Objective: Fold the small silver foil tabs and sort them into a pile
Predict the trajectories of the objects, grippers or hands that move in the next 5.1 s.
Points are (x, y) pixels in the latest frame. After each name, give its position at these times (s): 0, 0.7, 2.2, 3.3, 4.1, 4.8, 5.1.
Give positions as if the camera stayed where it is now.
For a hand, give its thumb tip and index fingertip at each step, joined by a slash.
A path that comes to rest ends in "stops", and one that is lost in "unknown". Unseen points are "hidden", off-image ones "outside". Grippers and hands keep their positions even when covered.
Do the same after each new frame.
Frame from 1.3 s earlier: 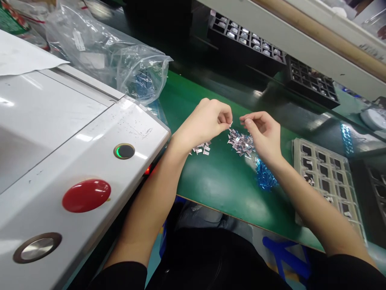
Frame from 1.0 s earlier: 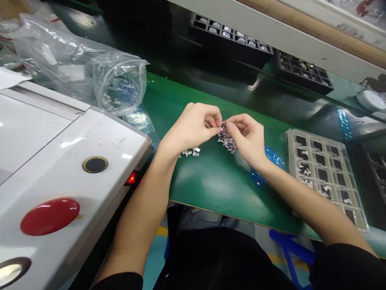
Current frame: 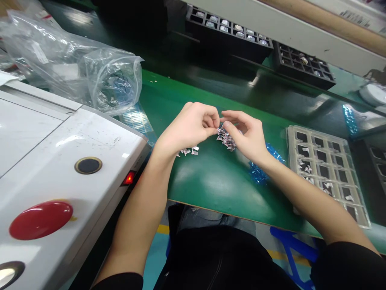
small silver foil tab: (218, 128) (199, 146) hidden hidden hidden hidden hidden
small silver foil tab: hidden (227, 128) (216, 126) (217, 132) (197, 142) hidden hidden
left hand: (217, 132)/(216, 131) (197, 145)/(193, 145) (207, 131)/(210, 127) (211, 135)/(211, 135) (193, 142)/(192, 139) (194, 132)/(197, 139) (200, 125)/(206, 130)
right hand: (221, 121)/(219, 116) (232, 128)/(227, 129) (224, 124)/(223, 126) (219, 133)/(216, 135) (227, 128)/(222, 130) (220, 110)/(217, 106) (218, 111)/(216, 108)

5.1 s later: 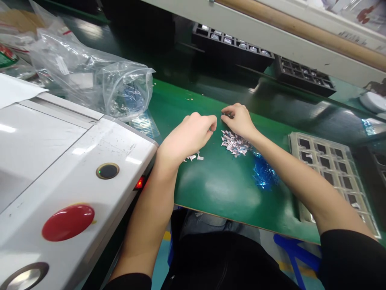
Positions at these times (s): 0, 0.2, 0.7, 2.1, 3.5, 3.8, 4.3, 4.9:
small silver foil tab: (221, 115) (222, 115) (226, 125) (234, 123) (245, 132) (245, 132) (245, 132) hidden
left hand: (206, 132)/(212, 136) (211, 131)/(214, 135) (222, 131)/(219, 132) (213, 125)/(213, 122) (203, 131)/(203, 130) (204, 134)/(204, 132) stops
right hand: (222, 117)/(220, 114) (224, 115)/(222, 114) (229, 124)/(229, 126) (235, 124)/(232, 123) (243, 121)/(239, 116) (243, 124)/(242, 121) (241, 110)/(240, 108) (249, 108)/(248, 105)

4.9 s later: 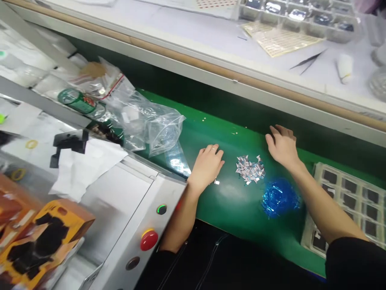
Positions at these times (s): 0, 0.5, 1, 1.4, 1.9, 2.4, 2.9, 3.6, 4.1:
translucent blue film strip: (177, 160) (177, 160) (177, 160) (177, 160) (184, 152) (193, 133) (195, 136) (202, 135) (261, 138)
left hand: (221, 160)/(221, 154) (218, 158)/(223, 154) (219, 183)/(217, 168) (215, 179)/(215, 173) (219, 181)/(218, 172) (220, 178)/(213, 162) (225, 176)/(223, 165) (220, 175)/(221, 167) (223, 178)/(222, 168)
right hand: (265, 135)/(266, 127) (254, 167)/(248, 155) (246, 156)/(239, 148) (185, 150)/(186, 145) (180, 140)/(186, 125) (192, 128)/(193, 121) (195, 129)/(196, 123) (202, 129)/(197, 127) (258, 134)/(256, 132)

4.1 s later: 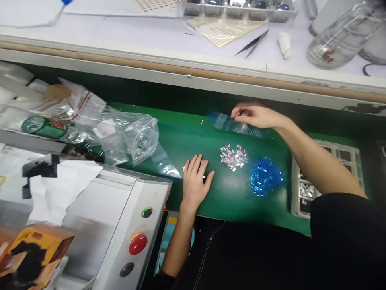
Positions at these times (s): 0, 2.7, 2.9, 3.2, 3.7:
translucent blue film strip: (235, 125) (227, 138) stops
right hand: (233, 121)/(232, 120) (264, 150)/(257, 133) (264, 150)/(256, 134) (264, 149)/(254, 134) (261, 146)/(254, 134)

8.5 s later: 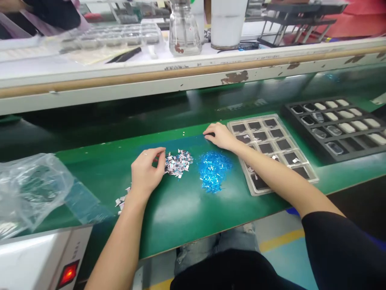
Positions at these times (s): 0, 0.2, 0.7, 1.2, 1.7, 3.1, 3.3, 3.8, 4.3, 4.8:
left hand: (162, 155)/(166, 152) (167, 154)/(171, 149) (170, 155)/(175, 149) (185, 156)/(182, 143) (184, 156)/(185, 148) (188, 152)/(190, 156) (188, 154)/(191, 158) (170, 156)/(172, 159) (134, 170)/(137, 171) (141, 168)/(141, 167)
right hand: (206, 137)/(202, 136) (207, 136)/(203, 136) (208, 133)/(206, 135) (207, 132)/(206, 135) (209, 129)/(208, 133) (193, 151)/(186, 153) (193, 150)/(186, 152) (194, 146)/(191, 148) (195, 147)/(192, 150) (196, 150)/(192, 153)

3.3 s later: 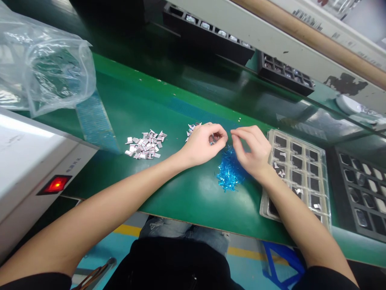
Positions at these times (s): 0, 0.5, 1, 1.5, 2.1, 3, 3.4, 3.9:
left hand: (226, 138)/(225, 144) (207, 129)/(206, 133) (166, 120)/(166, 124) (167, 122)/(166, 121) (164, 113)/(164, 114) (218, 127)/(211, 125) (214, 132)/(212, 127) (219, 135)/(214, 131)
right hand: (234, 137)/(228, 135) (236, 133)/(233, 134) (235, 136)/(231, 137) (231, 139)/(227, 139) (230, 139)/(228, 139) (226, 154)/(232, 145) (215, 157)/(223, 147) (215, 159)/(227, 151)

